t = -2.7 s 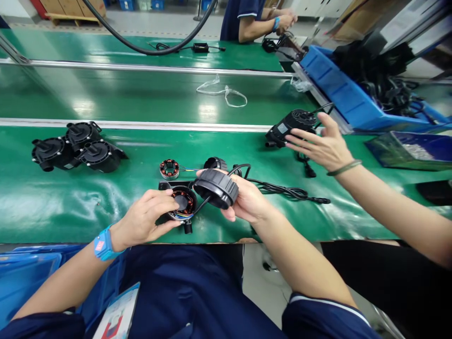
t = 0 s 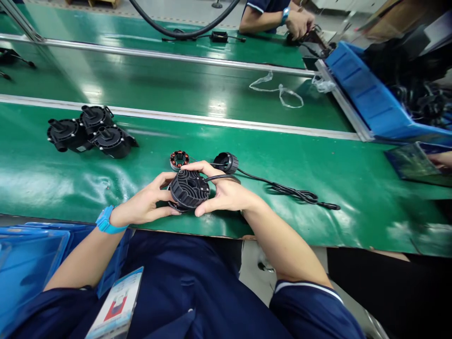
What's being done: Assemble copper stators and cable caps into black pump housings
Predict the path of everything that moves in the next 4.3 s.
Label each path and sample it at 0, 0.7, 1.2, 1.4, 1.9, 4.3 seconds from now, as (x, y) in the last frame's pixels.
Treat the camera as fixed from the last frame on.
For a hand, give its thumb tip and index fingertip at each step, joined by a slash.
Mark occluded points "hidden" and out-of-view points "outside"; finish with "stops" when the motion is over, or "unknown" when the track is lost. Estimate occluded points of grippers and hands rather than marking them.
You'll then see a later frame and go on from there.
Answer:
black pump housing: (182, 200) (176, 197) (184, 207) (200, 207) (213, 201) hidden
black ribbed cap with cable: (189, 188) (178, 190) (188, 196) (202, 201) (203, 195) hidden
left hand: (178, 211)/(184, 205) (179, 208)/(187, 203) (169, 215)/(159, 153) (199, 214)/(212, 167) (198, 202)/(206, 169) (206, 225)/(209, 207)
right hand: (195, 219)/(183, 170) (200, 214)/(189, 171) (187, 222)/(174, 178) (191, 235)/(182, 164) (181, 215)/(197, 160) unknown

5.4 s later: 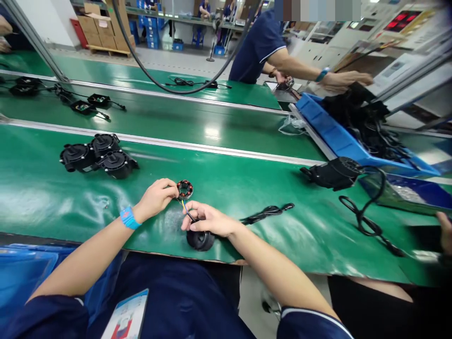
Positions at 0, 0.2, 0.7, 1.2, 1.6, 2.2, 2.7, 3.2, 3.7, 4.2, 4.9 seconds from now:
black pump housing: (117, 165) (117, 165) (120, 165) (128, 191) (166, 201) (170, 206) (182, 198) (182, 202) (187, 199) (189, 201) (207, 211)
copper stator ring: (184, 189) (183, 190) (183, 189) (182, 190) (183, 204) (173, 206) (185, 198) (184, 200) (187, 198) (190, 199) (208, 209)
black ribbed cap with cable: (200, 237) (199, 237) (199, 235) (198, 235) (194, 239) (185, 246) (195, 247) (188, 247) (196, 235) (225, 190) (218, 175)
left hand: (176, 194)/(178, 198) (167, 189)/(166, 181) (130, 172)/(120, 161) (113, 189)/(124, 184) (156, 207)/(161, 200) (160, 205)/(169, 202) (178, 213)/(182, 205) (189, 213)/(181, 191) (190, 209)/(192, 199) (198, 208)/(194, 191) (211, 220)/(215, 192)
right hand: (190, 229)/(186, 215) (190, 224)/(188, 217) (182, 208)/(176, 214) (185, 200)/(185, 194) (178, 221)/(184, 213) (168, 227)/(165, 198) (178, 213)/(180, 191) (191, 232)/(187, 211) (210, 266)/(197, 236) (197, 205)/(251, 153) (197, 196)/(216, 143)

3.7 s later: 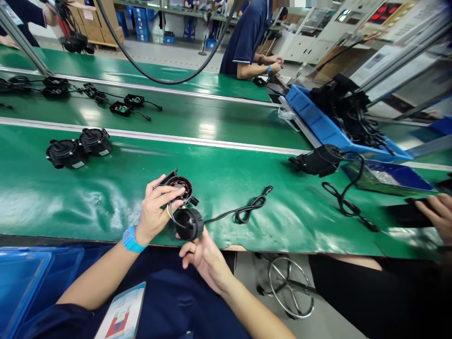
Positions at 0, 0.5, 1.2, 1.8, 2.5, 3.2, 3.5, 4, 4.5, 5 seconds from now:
black pump housing: (179, 189) (180, 191) (197, 200) (181, 185) (178, 182) (184, 187) (185, 185) (184, 177) stops
copper stator ring: (179, 189) (182, 190) (199, 199) (180, 183) (178, 181) hidden hidden hidden hidden hidden
black ribbed cap with cable: (189, 224) (212, 175) (205, 161) (199, 145) (206, 157) (195, 172) (190, 170) stops
left hand: (181, 199)/(183, 190) (190, 198)/(185, 182) (203, 208)/(205, 181) (173, 175)/(177, 166) (170, 181)/(169, 171) (193, 206)/(176, 196) (188, 201)/(177, 189) (179, 191)/(179, 186) (177, 189)/(174, 181) (174, 190)/(176, 183)
right hand: (202, 251)/(189, 225) (184, 191)/(236, 138) (186, 183)/(202, 130) (184, 160)/(205, 120) (190, 169)/(203, 138) (189, 183)/(189, 156) (189, 182)/(184, 154) (182, 178)/(188, 154) (185, 175)/(188, 153) (192, 179)/(188, 154)

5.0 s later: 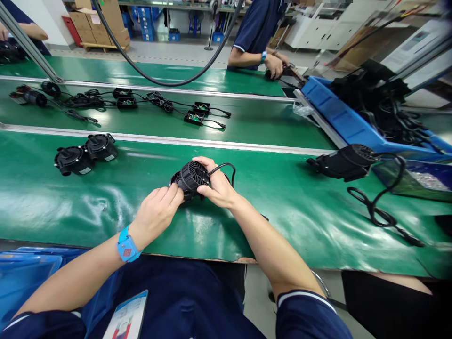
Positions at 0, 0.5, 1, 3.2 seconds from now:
black pump housing: (186, 188) (187, 194) (191, 193) (284, 163)
black ribbed cap with cable: (194, 177) (190, 182) (191, 185) (300, 156)
left hand: (179, 198)/(181, 191) (182, 194)/(178, 176) (197, 205)/(199, 171) unknown
right hand: (197, 189)/(193, 160) (192, 198)/(185, 163) (190, 209)/(184, 170) (301, 154)/(315, 158)

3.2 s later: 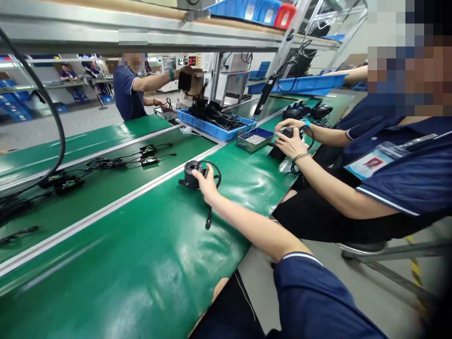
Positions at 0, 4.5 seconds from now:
black pump housing: (191, 180) (222, 153)
black ribbed cap with cable: (195, 170) (226, 146)
right hand: (191, 171)/(204, 165) (199, 176)/(202, 173)

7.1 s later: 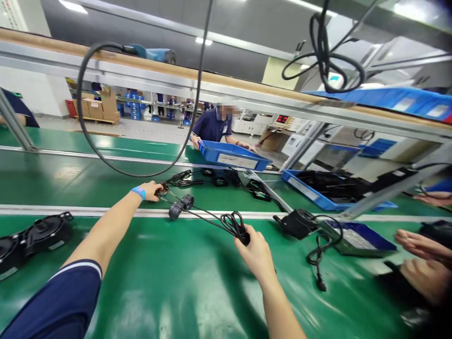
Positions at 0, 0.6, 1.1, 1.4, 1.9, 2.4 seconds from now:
pair of copper stators wired to cable caps: (181, 206) (185, 286) (197, 310) (151, 306) stops
blue corded heat gun: (154, 55) (154, 55) (154, 55) (154, 55) (154, 55) (137, 48)
left hand: (159, 197)/(160, 189) (122, 311)/(123, 281) outside/(132, 303) (111, 335)/(104, 290) unknown
right hand: (236, 237)/(237, 227) (265, 269)/(265, 261) (273, 305)/(277, 282) (247, 266)/(249, 241) (88, 46)/(84, 68) (118, 31)/(97, 39)

